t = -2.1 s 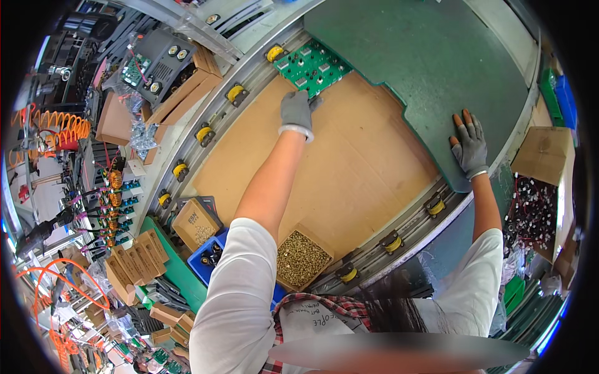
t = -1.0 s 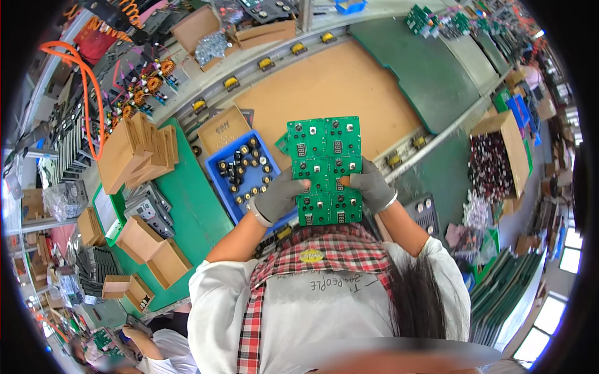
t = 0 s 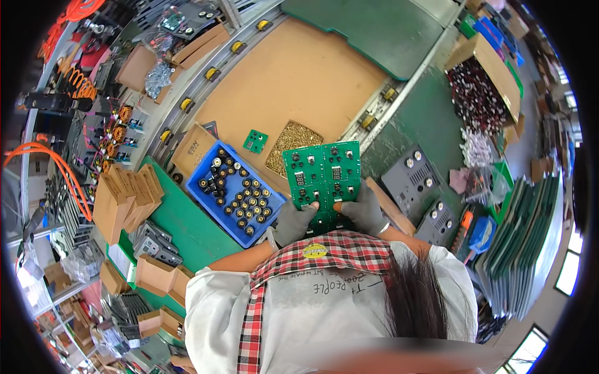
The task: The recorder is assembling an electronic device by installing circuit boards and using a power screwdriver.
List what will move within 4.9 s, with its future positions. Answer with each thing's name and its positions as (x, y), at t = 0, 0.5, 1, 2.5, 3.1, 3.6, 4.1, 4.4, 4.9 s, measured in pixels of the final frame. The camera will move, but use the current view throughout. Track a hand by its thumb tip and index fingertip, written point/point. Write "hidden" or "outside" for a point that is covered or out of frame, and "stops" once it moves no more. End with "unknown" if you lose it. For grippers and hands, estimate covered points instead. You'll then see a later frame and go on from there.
green circuit board panel: (324, 185) (338, 156) (336, 156) (373, 122) (339, 147) (330, 169) (373, 162) (371, 159) (379, 153)
gray vented device faceplate: (412, 180) (412, 180) (412, 180) (412, 180) (412, 180) (409, 184) (407, 198) stops
gray vented device faceplate: (437, 224) (437, 224) (437, 224) (437, 224) (437, 222) (439, 226) (439, 226) (429, 221) (425, 220)
left hand: (317, 202)/(314, 200) (328, 170)/(328, 166) (325, 168)/(323, 166) (296, 116)/(294, 116) (326, 161)/(336, 156) (318, 184)/(325, 179) (358, 166)/(363, 166) (357, 165)/(363, 163) (363, 160)/(367, 161)
right hand: (338, 205)/(338, 182) (354, 168)/(350, 153) (351, 168)/(348, 151) (372, 124)/(369, 115) (419, 200)/(426, 196) (411, 200)/(415, 196) (415, 211)/(417, 210) (438, 237)/(441, 235) (436, 235)/(441, 231)

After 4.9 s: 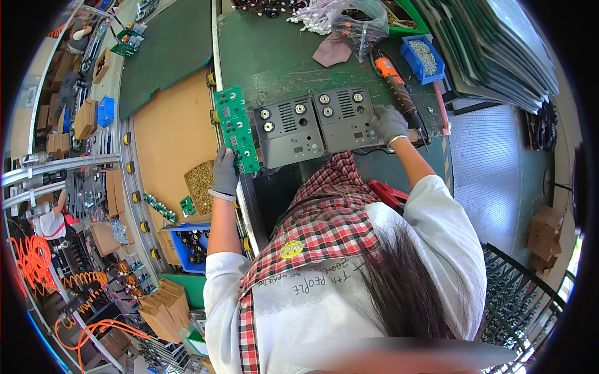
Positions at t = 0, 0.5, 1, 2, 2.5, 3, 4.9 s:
green circuit board panel: (237, 130) (314, 192) (323, 197) (379, 172) (349, 192) (354, 190) hidden
left hand: (230, 150)/(237, 144) (304, 182)/(304, 172) (314, 194)/(308, 184) (316, 154)/(312, 141) (338, 182)/(337, 181) (350, 186)/(342, 180) (191, 191)/(188, 190)
right hand: (373, 115)/(376, 106) (327, 182)/(327, 163) (332, 189)/(340, 173) (377, 153)/(376, 149) (353, 183)/(354, 162) (362, 189)/(360, 177) (330, 122)/(324, 114)

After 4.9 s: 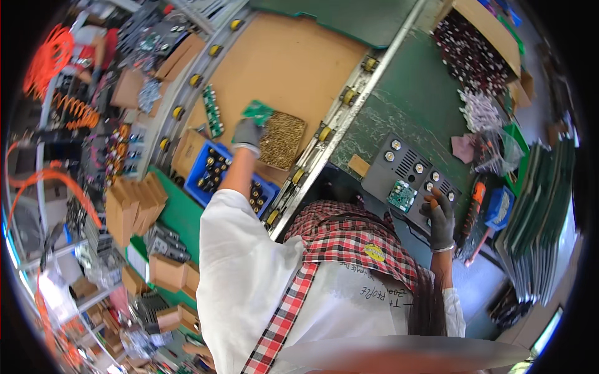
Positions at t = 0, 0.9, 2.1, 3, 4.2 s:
gray vented device faceplate: (397, 173) (397, 173) (397, 173) (397, 173) (371, 166)
orange and black power screwdriver: (474, 206) (471, 204) (508, 316) (497, 312) (489, 281)
handful of brass screws: hidden (269, 137) (402, 152) (449, 226) hidden
left hand: (260, 125)/(257, 121) (272, 145)/(270, 143) (399, 139)/(413, 142) (452, 219)/(451, 225) (421, 153)/(416, 141)
right hand: (435, 202)/(433, 190) (462, 231)/(471, 227) (499, 298)/(517, 288) (479, 304)/(489, 276) (484, 260)/(488, 257)

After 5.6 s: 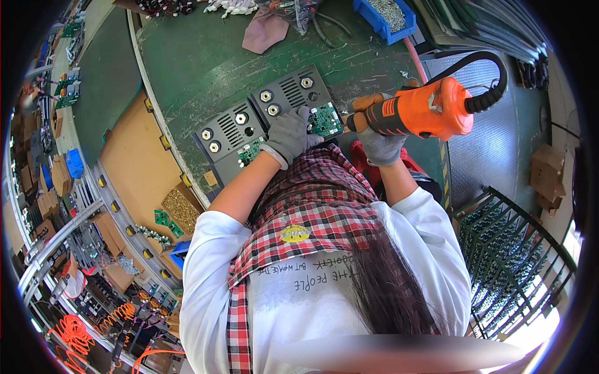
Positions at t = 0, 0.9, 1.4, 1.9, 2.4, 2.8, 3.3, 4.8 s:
orange and black power screwdriver: (415, 112) (402, 121) (434, 117) (428, 116) (393, 89) (363, 76) (365, 84) (368, 88)
left hand: (321, 140)/(300, 117) (321, 138)/(301, 118) (288, 122)/(293, 127) (291, 129)/(297, 131) (297, 140)/(304, 143) (298, 151)/(305, 153) (294, 154)/(300, 156) (315, 133)/(317, 129)
right hand: (355, 116)/(357, 111) (345, 124)/(346, 118) (363, 125)/(364, 106) (348, 128)/(347, 110) (325, 103)/(328, 94) (311, 101)/(310, 93) (311, 106)/(311, 95) (311, 107)/(320, 91)

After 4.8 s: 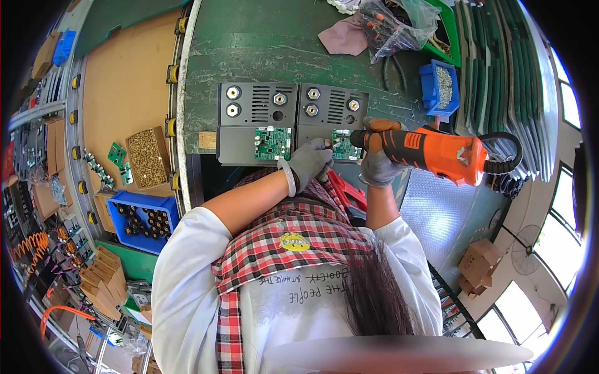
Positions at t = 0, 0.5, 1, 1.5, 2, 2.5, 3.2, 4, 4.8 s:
small green circuit board: (272, 144) (272, 144) (272, 144) (272, 144) (272, 144) (272, 144) (281, 145) stops
orange and black power screwdriver: (423, 151) (413, 139) (439, 202) (401, 209) (408, 228) (406, 226) (380, 181) (373, 172) (355, 191)
handful of brass screws: hidden hidden (309, 158) (295, 173) (283, 160) hidden hidden hidden hidden
left hand: (332, 151)/(333, 147) (334, 150)/(333, 152) (305, 149)/(306, 159) (294, 158)/(293, 174) (279, 147)/(286, 159) (290, 151)/(293, 159) (272, 160)/(268, 129) (273, 155)/(273, 122) (274, 161)/(271, 134)
right hand: (371, 135)/(380, 125) (357, 133)/(360, 127) (390, 208)/(390, 170) (341, 205)/(343, 178) (352, 218)/(354, 191) (349, 219)/(347, 185) (308, 162)/(320, 148) (308, 158)/(312, 150) (303, 180)/(296, 158)

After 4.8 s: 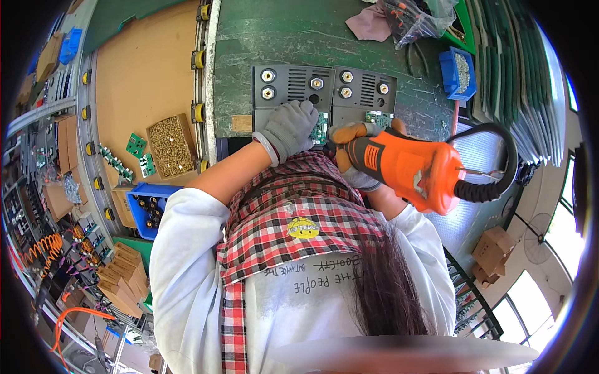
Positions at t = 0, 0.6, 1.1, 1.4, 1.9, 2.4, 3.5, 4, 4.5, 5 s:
orange and black power screwdriver: (401, 165) (443, 171) (440, 183) (460, 190) (452, 206) (448, 191) (444, 178) (445, 169) (393, 108) (370, 121)
left hand: (307, 143)/(305, 115) (304, 109)/(301, 94) (302, 105)/(300, 120) (294, 109)/(303, 113) (290, 118)/(295, 130) (284, 109)/(292, 123) (285, 109)/(290, 120) (291, 117)/(297, 128) (297, 140)/(294, 101) (300, 142)/(294, 109)
right hand: (352, 155)/(342, 135) (378, 144)/(386, 131) (367, 153)/(417, 114) (382, 176)/(396, 152) (372, 200)/(378, 157) (360, 178)/(366, 143) (356, 175)/(360, 131) (362, 146)/(376, 120) (322, 109)/(326, 96) (310, 115)/(314, 107)

